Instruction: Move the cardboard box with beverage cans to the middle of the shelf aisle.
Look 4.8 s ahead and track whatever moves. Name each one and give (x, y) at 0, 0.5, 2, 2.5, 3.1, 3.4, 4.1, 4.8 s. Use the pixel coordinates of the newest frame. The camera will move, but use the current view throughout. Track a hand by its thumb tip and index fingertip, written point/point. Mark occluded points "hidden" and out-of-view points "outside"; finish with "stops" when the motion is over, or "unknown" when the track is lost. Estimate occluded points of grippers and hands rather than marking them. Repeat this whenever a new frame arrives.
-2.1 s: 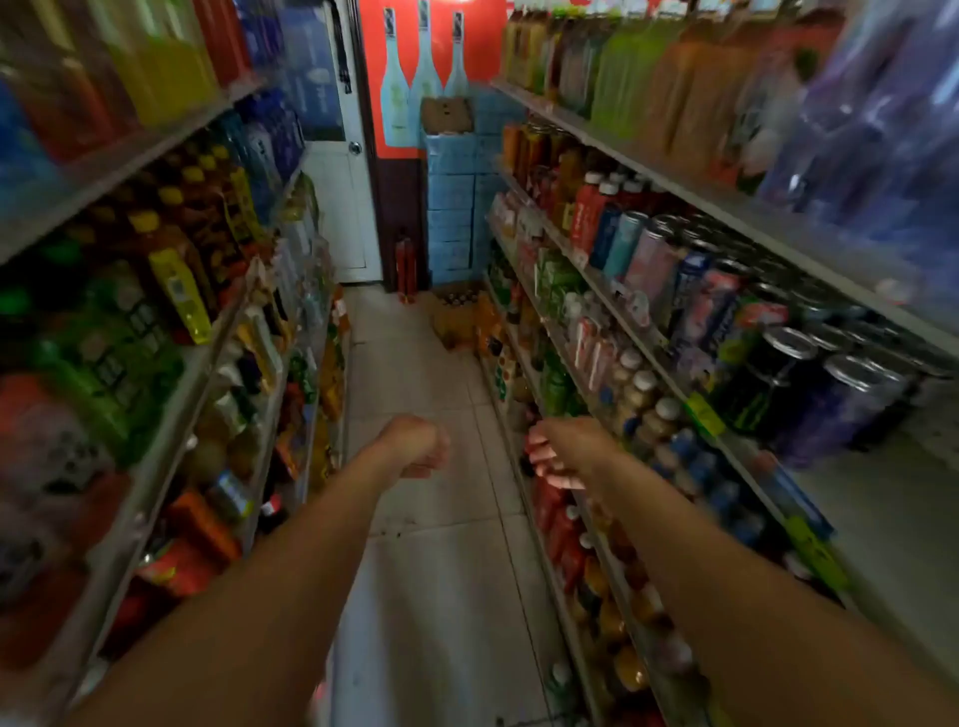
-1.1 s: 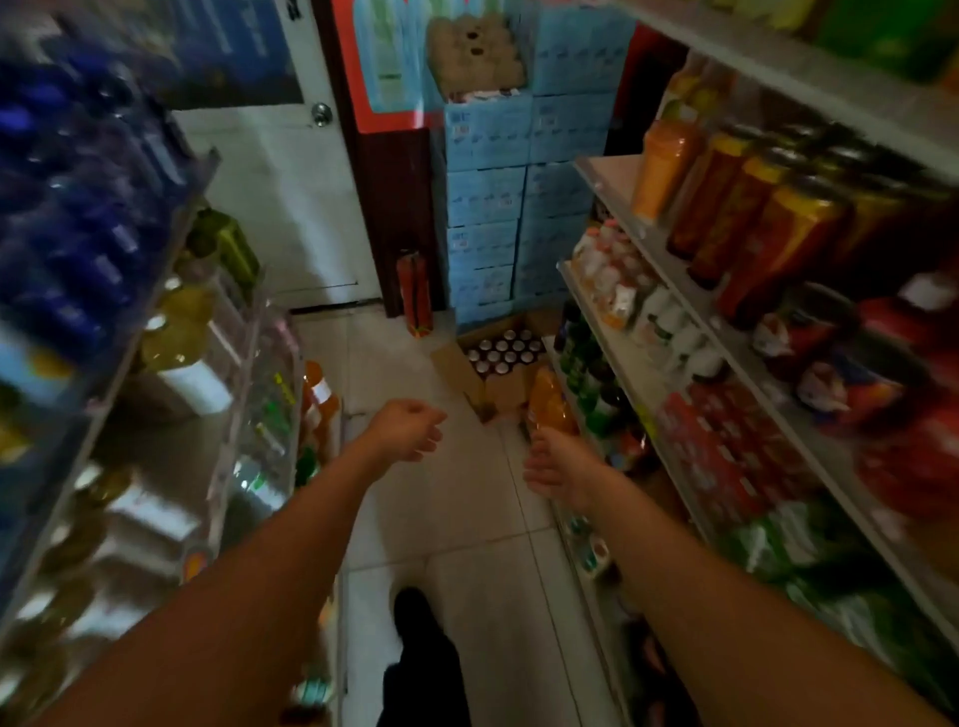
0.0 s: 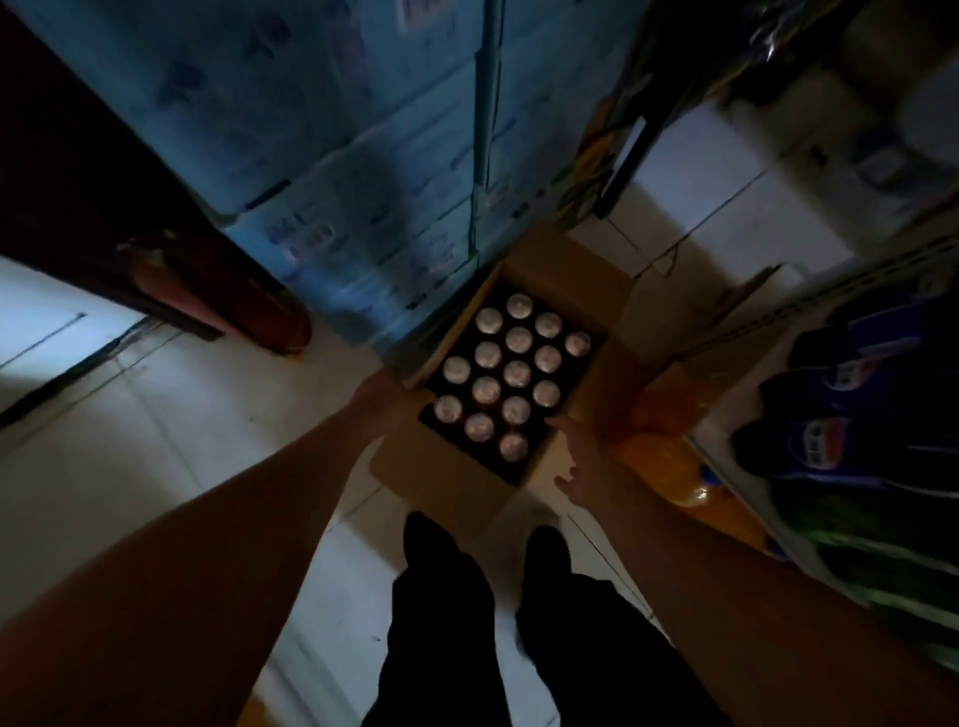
open cardboard box of cans: (506, 382) (507, 382) (547, 726) outside outside outside outside outside
red beverage can: (578, 343) (574, 343) (578, 616) outside outside outside outside outside
red beverage can: (548, 324) (545, 324) (530, 638) outside outside outside outside outside
red beverage can: (518, 306) (517, 306) (482, 661) outside outside outside outside outside
red beverage can: (548, 358) (545, 358) (566, 664) outside outside outside outside outside
red beverage can: (518, 339) (516, 339) (517, 690) outside outside outside outside outside
left hand: (438, 392)/(414, 367) (457, 366)/(461, 372) outside outside outside outside outside outside
right hand: (549, 431)/(562, 426) (533, 396)/(529, 399) outside outside outside outside outside outside

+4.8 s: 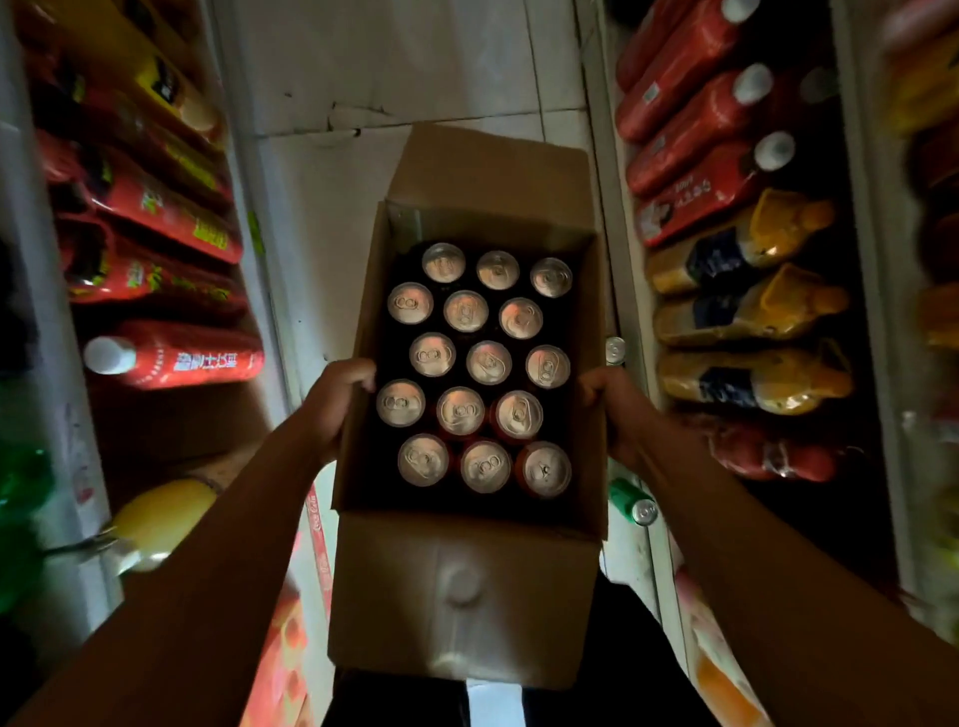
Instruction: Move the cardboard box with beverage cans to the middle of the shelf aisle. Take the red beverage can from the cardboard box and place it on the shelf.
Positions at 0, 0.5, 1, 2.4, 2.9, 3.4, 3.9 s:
open cardboard box of cans: (477, 382) (511, 437) (507, 454) (483, 448) stops
red beverage can: (550, 277) (560, 357) (557, 376) (517, 354) (514, 360) (513, 361) (704, 295)
red beverage can: (498, 270) (520, 355) (516, 376) (474, 368) stops
red beverage can: (444, 262) (478, 353) (475, 376) (435, 377) stops
red beverage can: (520, 318) (539, 385) (537, 409) (503, 403) stops
red beverage can: (466, 310) (497, 386) (496, 412) (464, 408) stops
left hand: (373, 391)/(385, 386) (441, 469)/(436, 462) (436, 503)/(432, 488) (437, 377)/(440, 373) (411, 390)/(415, 385) (418, 403)/(414, 396) (675, 403)/(678, 269)
right hand: (577, 408)/(589, 399) (588, 456)/(591, 451) (583, 480)/(591, 479) (503, 363)/(518, 358) (492, 374)/(527, 347) (491, 376)/(522, 349) (707, 303)/(732, 295)

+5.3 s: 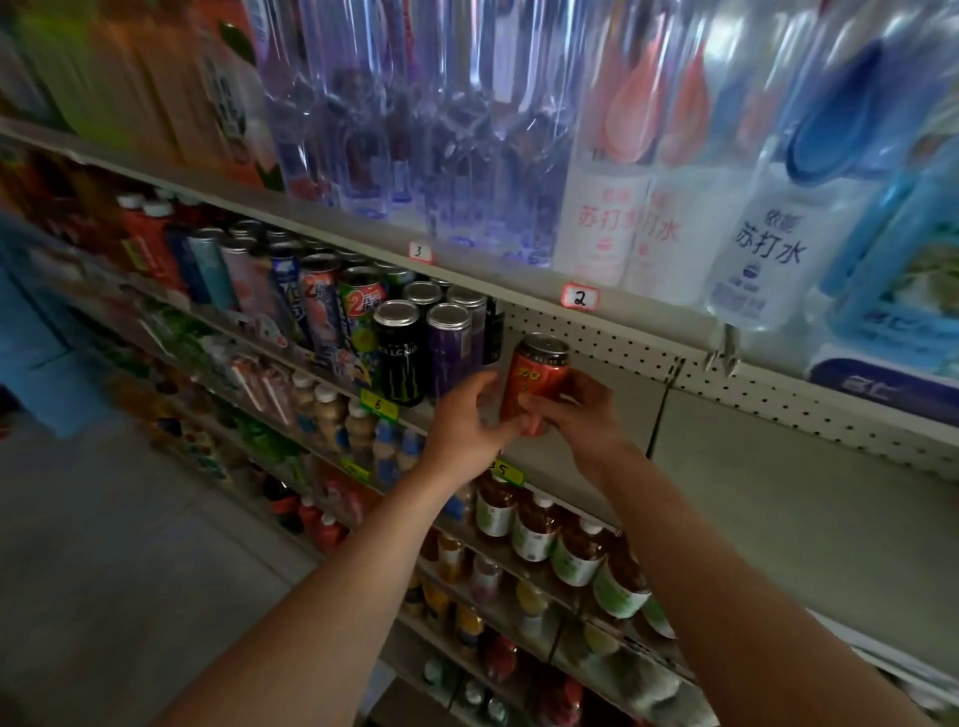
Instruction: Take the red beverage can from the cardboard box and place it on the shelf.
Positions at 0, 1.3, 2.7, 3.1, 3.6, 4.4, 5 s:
red beverage can: (535, 381) (542, 338) hidden hidden hidden hidden (548, 337)
red beverage can: outside outside outside outside outside outside (385, 518)
left hand: (533, 419)/(511, 376) (482, 401)/(490, 380) outside outside outside outside (414, 558)/(388, 504)
right hand: (519, 406)/(538, 383) (530, 352)/(548, 345) outside outside outside outside (350, 573)/(384, 510)

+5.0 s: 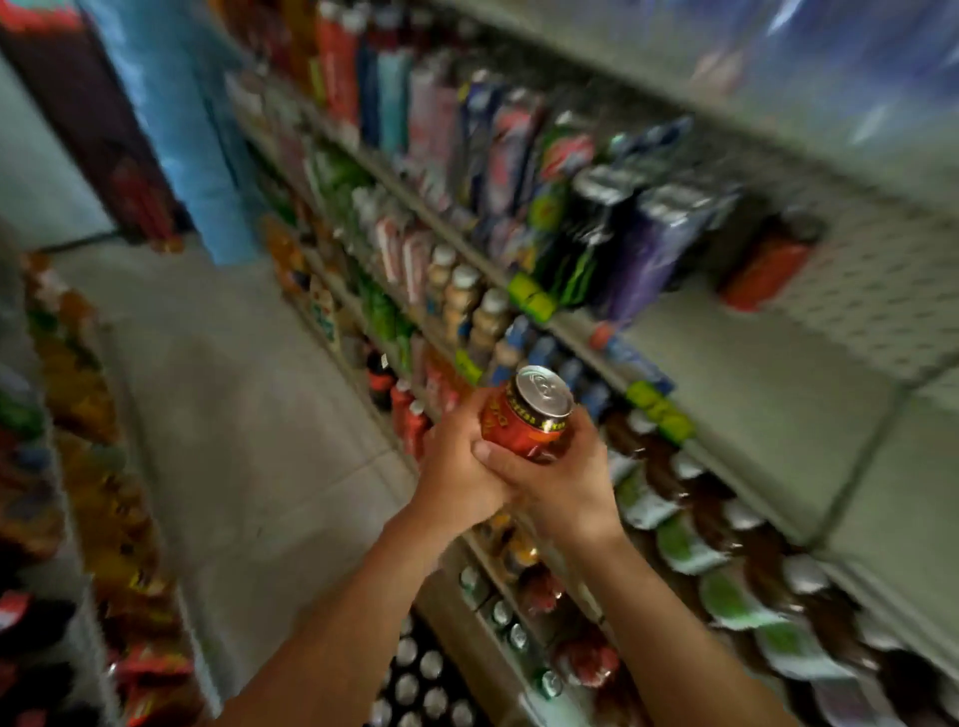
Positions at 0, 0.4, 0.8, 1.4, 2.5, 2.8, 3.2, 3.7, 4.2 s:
red beverage can: (526, 415) (765, 364) (809, 357) (816, 329) (822, 317) (854, 308) stops
left hand: (542, 470)/(531, 402) (771, 452)/(758, 357) (798, 426)/(799, 353) (719, 384)/(713, 378) (707, 376)/(722, 374) (701, 367)/(714, 350) (397, 605)/(388, 611) outside outside/(345, 719)
right hand: (476, 458)/(523, 407) (731, 398)/(765, 372) (754, 395)/(797, 376) (761, 358)/(800, 349) (799, 312)/(821, 333) (817, 324)/(865, 322) (436, 575)/(434, 572) (371, 681)/(384, 662) (333, 676)/(360, 663)

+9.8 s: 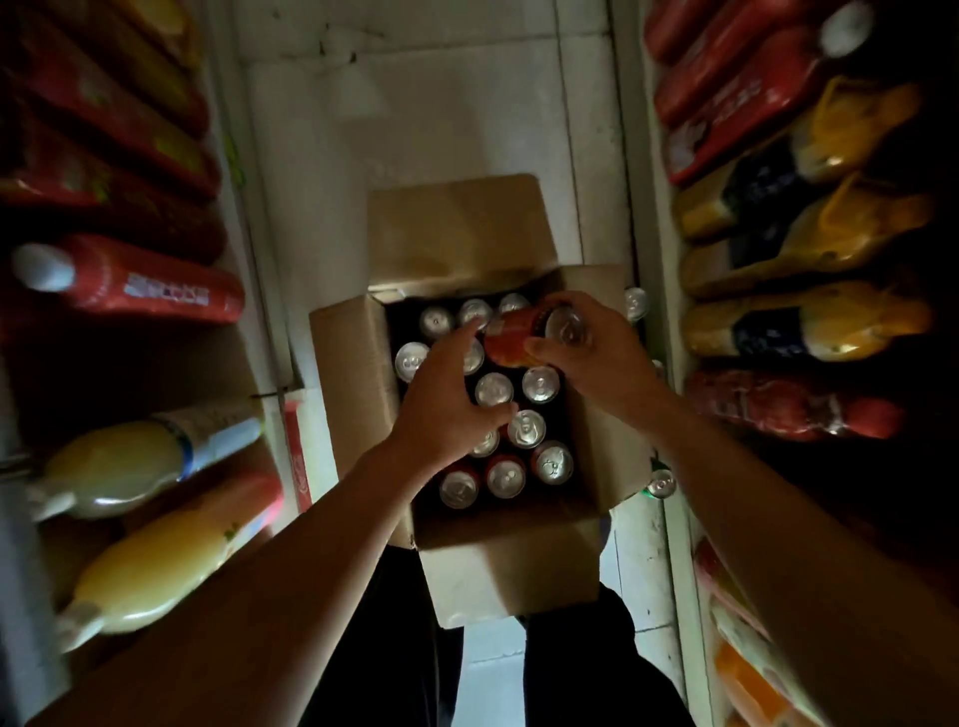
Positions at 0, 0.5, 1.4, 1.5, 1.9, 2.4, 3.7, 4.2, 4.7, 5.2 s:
red beverage can: (470, 355) (470, 355) (470, 355) (470, 355) (470, 355) (470, 355) (470, 355) (470, 355) (469, 344) (841, 122)

